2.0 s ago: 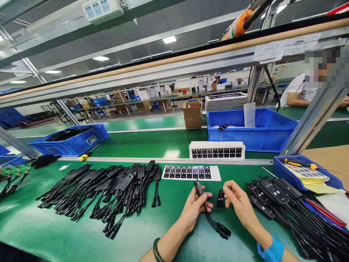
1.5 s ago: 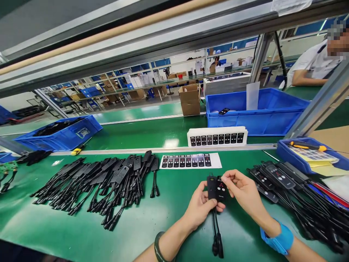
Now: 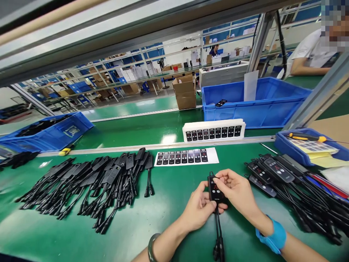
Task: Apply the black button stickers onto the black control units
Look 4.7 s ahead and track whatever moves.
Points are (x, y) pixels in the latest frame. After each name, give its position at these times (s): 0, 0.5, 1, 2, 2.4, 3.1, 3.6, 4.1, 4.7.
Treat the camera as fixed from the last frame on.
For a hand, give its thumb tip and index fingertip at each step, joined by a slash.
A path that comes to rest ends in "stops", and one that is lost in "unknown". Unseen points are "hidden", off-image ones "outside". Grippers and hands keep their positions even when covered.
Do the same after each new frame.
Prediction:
black control unit with cables: (215, 188) (209, 186) (208, 188) (241, 180) stops
black control unit with cables: (149, 162) (149, 162) (149, 162) (149, 162) (149, 162) (149, 162) (151, 162) (204, 186) (217, 194)
black button sticker: (216, 190) (209, 186) (208, 186) (241, 180) stops
black button sticker: (204, 155) (204, 155) (204, 155) (204, 155) (204, 155) (220, 162) (214, 184) (221, 188) (218, 194)
left hand: (223, 201)/(216, 189) (207, 185)/(209, 185) (211, 185)/(208, 181) (194, 179)/(191, 166) (197, 182)/(194, 171) (170, 168)/(168, 162) (151, 166)/(150, 161) (215, 195)/(208, 184) (226, 213)/(218, 192)
right hand: (214, 178)/(217, 177) (205, 197)/(204, 172) (208, 186)/(201, 171) (232, 175)/(220, 162) (207, 150)/(208, 151) (231, 159)/(229, 159) (223, 178)/(222, 181) (226, 176)/(226, 181) (218, 182)/(220, 186)

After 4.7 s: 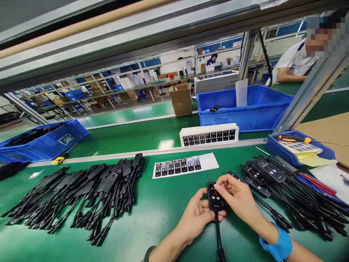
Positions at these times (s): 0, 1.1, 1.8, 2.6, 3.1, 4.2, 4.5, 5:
black button sticker: (215, 196) (217, 197) (218, 198) (216, 198) (208, 194) hidden hidden hidden
black button sticker: (197, 163) (197, 163) (197, 163) (197, 163) (197, 163) (197, 163) (202, 160) (210, 186)
left hand: (223, 214)/(215, 194) (224, 214)/(216, 196) (223, 211)/(217, 196) (220, 208)/(214, 196) (209, 191)/(208, 189) (191, 187)/(185, 174) (188, 183)/(182, 173) (108, 185)/(106, 181)
right hand: (215, 185)/(217, 188) (216, 185)/(218, 188) (216, 187)/(218, 190) (214, 188)/(216, 177) (211, 192)/(204, 177) (198, 158)/(196, 158) (208, 156)/(208, 157) (216, 184)/(216, 183)

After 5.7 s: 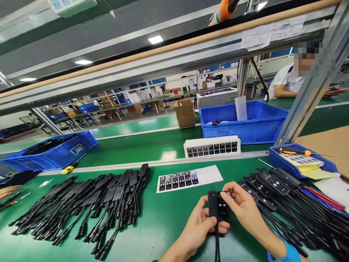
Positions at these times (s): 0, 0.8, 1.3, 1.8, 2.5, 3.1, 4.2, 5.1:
black control unit with cables: (214, 206) (219, 208) (219, 209) (212, 205) (210, 202) (249, 188) stops
black control unit with cables: (143, 170) (143, 170) (143, 170) (143, 170) (143, 170) (143, 170) (149, 175) (212, 203)
black button sticker: (222, 205) (220, 209) (220, 210) (212, 205) (210, 201) (249, 188) stops
black button sticker: (194, 178) (194, 178) (194, 178) (194, 178) (194, 178) (194, 178) (208, 204) (217, 201)
left hand: (222, 218)/(216, 201) (226, 220)/(221, 203) (225, 221)/(221, 201) (210, 201)/(215, 199) (208, 199)/(209, 191) (189, 195)/(183, 183) (147, 179)/(147, 175) (221, 218)/(213, 195)
right hand: (222, 192)/(223, 194) (217, 197)/(219, 200) (217, 197)/(219, 198) (211, 218)/(207, 188) (209, 209)/(206, 185) (204, 175)/(199, 174) (213, 201)/(214, 201) (218, 190)/(217, 191)

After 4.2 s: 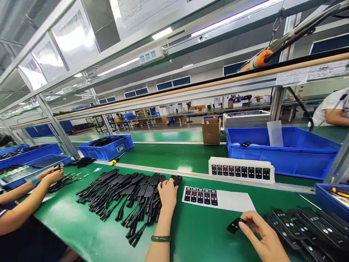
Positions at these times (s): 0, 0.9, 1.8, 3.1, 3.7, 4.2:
black control unit with cables: (176, 181) (240, 224) (244, 228) (240, 229) (237, 227) (282, 215)
black button sticker: (235, 226) (246, 223) (246, 228) (240, 228) (237, 224) hidden
left hand: (174, 184)/(175, 181) (251, 241)/(241, 217) (253, 246)/(245, 222) (238, 220)/(244, 225) (241, 223)/(239, 218) (220, 219)/(215, 202)
right hand: (241, 223)/(242, 224) (247, 212)/(246, 214) (245, 219)/(242, 217) (239, 229)/(235, 210) (239, 225)/(232, 206) (285, 216)/(275, 201)

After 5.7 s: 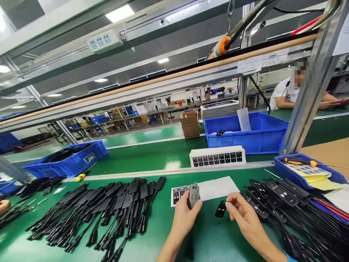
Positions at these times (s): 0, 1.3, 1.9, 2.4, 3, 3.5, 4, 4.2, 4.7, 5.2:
black control unit with cables: (194, 196) (224, 217) (223, 217) (217, 215) (218, 209) (246, 200) hidden hidden hidden hidden
black control unit with cables: (160, 183) (160, 183) (160, 183) (160, 183) (160, 183) (160, 183) (160, 183) (160, 183) (168, 185) (203, 199)
black button sticker: (221, 209) (225, 216) (224, 216) (218, 214) (218, 209) hidden hidden hidden hidden hidden
black button sticker: (188, 189) (188, 189) (188, 189) (188, 189) (188, 189) (188, 189) (188, 189) (199, 199) (212, 209) (222, 207)
left hand: (200, 200)/(196, 193) (231, 228)/(224, 215) (231, 230)/(222, 217) (215, 206)/(218, 210) (213, 206)/(216, 202) (188, 216)/(194, 199) (183, 207)/(188, 196) (171, 197)/(175, 187) (165, 191)/(166, 184) (206, 204)/(205, 197)
right hand: (226, 202)/(226, 206) (223, 205)/(226, 208) (223, 205)/(226, 200) (217, 227)/(213, 195) (220, 217)/(214, 193) (252, 188)/(239, 181) (198, 188)/(196, 189) (206, 191)/(205, 196) (217, 203)/(218, 206) (225, 196)/(226, 201)

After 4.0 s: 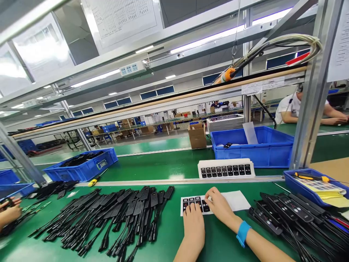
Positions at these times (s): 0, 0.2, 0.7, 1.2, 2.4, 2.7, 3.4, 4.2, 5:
black control unit with cables: (169, 193) (169, 193) (177, 194) (213, 209) (232, 225) (233, 227) (231, 226) (224, 223) (260, 210)
black button sticker: (205, 205) (210, 207) (223, 218) (233, 216) (233, 223) (234, 225) (232, 224) (225, 219) hidden
left hand: (193, 217)/(198, 206) (180, 206)/(184, 196) (175, 199)/(175, 192) (218, 213)/(215, 207) (239, 239)/(232, 221) (241, 239)/(234, 221) (237, 235)/(231, 222) (229, 217)/(226, 215) (223, 229)/(221, 211)
right hand: (208, 198)/(205, 199) (216, 199)/(216, 206) (229, 212)/(229, 216) (236, 204)/(237, 210) (232, 211)/(233, 217) (233, 212)/(233, 216) (231, 214)/(230, 207) (226, 219)/(218, 208) (253, 196)/(243, 191)

